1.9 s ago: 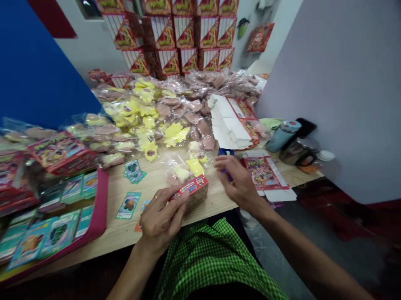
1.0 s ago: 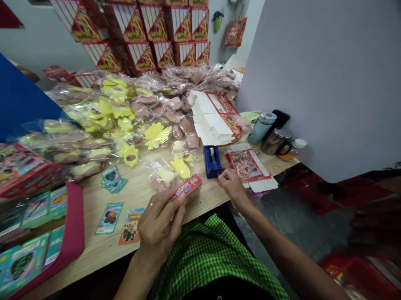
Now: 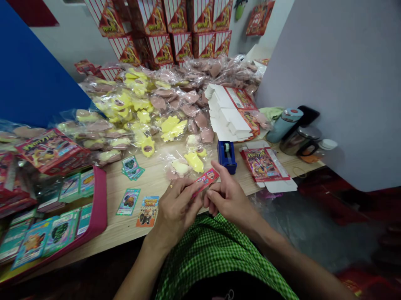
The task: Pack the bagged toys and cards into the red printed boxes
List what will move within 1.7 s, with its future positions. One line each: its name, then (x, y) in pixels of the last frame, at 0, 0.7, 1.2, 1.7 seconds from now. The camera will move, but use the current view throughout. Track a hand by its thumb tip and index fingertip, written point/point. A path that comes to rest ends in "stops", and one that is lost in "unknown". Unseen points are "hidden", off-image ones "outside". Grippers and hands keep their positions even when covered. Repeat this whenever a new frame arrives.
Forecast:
red printed box: (204, 182) (205, 180) (192, 181) (156, 162)
left hand: (199, 193)/(205, 183) (204, 183)/(204, 183) (193, 197)/(185, 185) (147, 183)/(141, 176)
right hand: (203, 193)/(208, 161) (205, 196)/(212, 168) (243, 178)/(239, 168) unknown

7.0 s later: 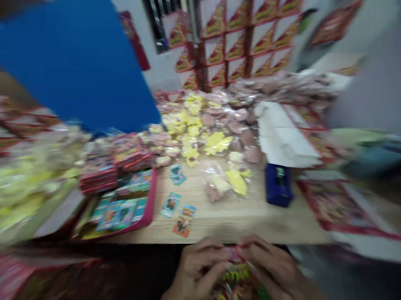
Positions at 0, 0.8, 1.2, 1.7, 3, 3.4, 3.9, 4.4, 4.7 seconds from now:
red printed box: (235, 275) (237, 214) (236, 215) (232, 210) (228, 214) (230, 209) stops
left hand: (225, 267)/(235, 258) (229, 226)/(239, 223) (227, 225)/(237, 220) (224, 217)/(233, 212) (227, 221)/(229, 217) (226, 221)/(232, 212) (227, 220)/(232, 212) (225, 220)/(229, 218) (225, 220)/(229, 218)

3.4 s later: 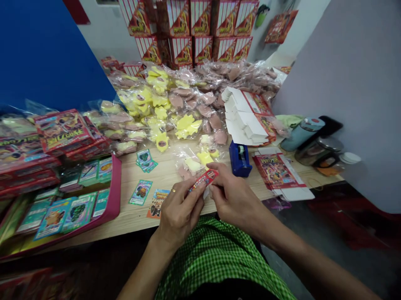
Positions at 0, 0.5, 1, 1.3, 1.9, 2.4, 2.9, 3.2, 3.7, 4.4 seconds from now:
left hand: (200, 194)/(205, 185) (200, 192)/(205, 184) (199, 193)/(202, 190) (198, 193)/(202, 191) (200, 191)/(205, 182) (202, 193)/(213, 178) (202, 196)/(207, 178) (197, 193)/(202, 180) (202, 193)/(205, 180) (194, 188)/(197, 179)
right hand: (213, 188)/(205, 170) (214, 183)/(217, 193) (216, 183)/(222, 198) (208, 186)/(214, 198) (208, 186)/(211, 196) (212, 185)/(215, 198) (213, 186)/(219, 199) (209, 186)/(212, 198) (210, 187)/(218, 199) (207, 185)/(213, 199)

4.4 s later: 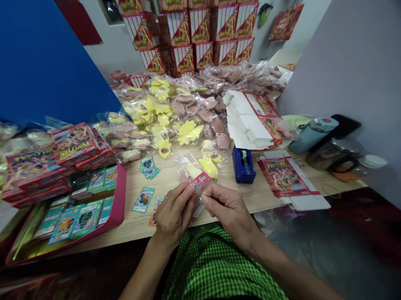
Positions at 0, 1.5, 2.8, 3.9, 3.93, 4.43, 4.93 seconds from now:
red printed box: (198, 187) (200, 185) (200, 185) (194, 190) (198, 187) (194, 192) (210, 205)
left hand: (192, 198)/(194, 189) (192, 200)/(196, 191) (194, 201)/(196, 199) (197, 192)/(199, 190) (198, 190)/(199, 190) (189, 179)/(183, 180) (200, 213)/(197, 203)
right hand: (202, 197)/(208, 212) (201, 195)/(209, 210) (203, 193)/(212, 209) (201, 194)/(200, 203) (201, 194)/(200, 202) (212, 196)/(208, 201) (213, 182)/(206, 168)

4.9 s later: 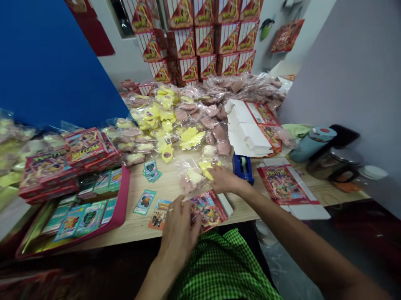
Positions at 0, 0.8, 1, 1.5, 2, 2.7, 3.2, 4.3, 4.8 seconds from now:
red printed box: (208, 209) (197, 206) (195, 211) (205, 218) (214, 195) (211, 198) (211, 198) (197, 208) (185, 195)
bagged yellow toy: (207, 169) (213, 184) (220, 201) (216, 217) hidden hidden hidden hidden hidden
teal trading card: (145, 202) (145, 202) (145, 202) (145, 202) (145, 202) (149, 197) (108, 205) (195, 178) (184, 182)
orange and blue card: (160, 215) (160, 215) (160, 215) (160, 215) (160, 215) (165, 215) (156, 204) (155, 200) (155, 200)
left hand: (198, 217)/(196, 207) (199, 222)/(196, 183) (195, 236)/(197, 188) (205, 246)/(209, 188) (223, 195)/(198, 179) (150, 201)/(144, 197) (107, 203)/(112, 199) (190, 192)/(188, 200) (175, 203)/(177, 208)
right hand: (212, 187)/(206, 173) (239, 197)/(216, 197) (246, 215)/(228, 222) (254, 234)/(222, 238) (235, 180)/(220, 178) (172, 227)/(166, 227) (159, 223)/(152, 221) (212, 177)/(200, 175) (202, 182)/(185, 186)

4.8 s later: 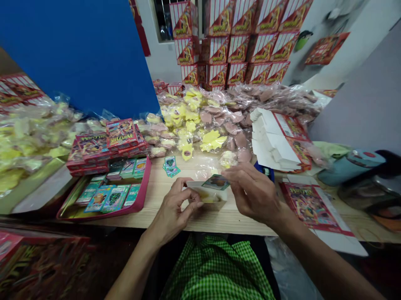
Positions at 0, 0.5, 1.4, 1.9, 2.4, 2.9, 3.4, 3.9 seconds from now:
red printed box: (208, 195) (205, 191) (208, 194) (204, 197) (218, 196) (232, 195) (237, 196) (232, 203)
teal trading card: (216, 182) (205, 187) hidden hidden hidden hidden hidden hidden
left hand: (199, 201)/(200, 205) (189, 187)/(183, 180) (197, 203)/(198, 192) (197, 203)/(204, 194) (210, 201)/(219, 195) (227, 202)/(236, 196) (231, 204)/(241, 201) (232, 208)/(237, 198)
right hand: (233, 185)/(217, 185) (222, 196)/(210, 184) (225, 197)/(215, 191) (224, 201)/(222, 207) (246, 193)/(236, 188) (272, 186)/(274, 189) (277, 205)/(278, 212) (234, 203)/(232, 180)

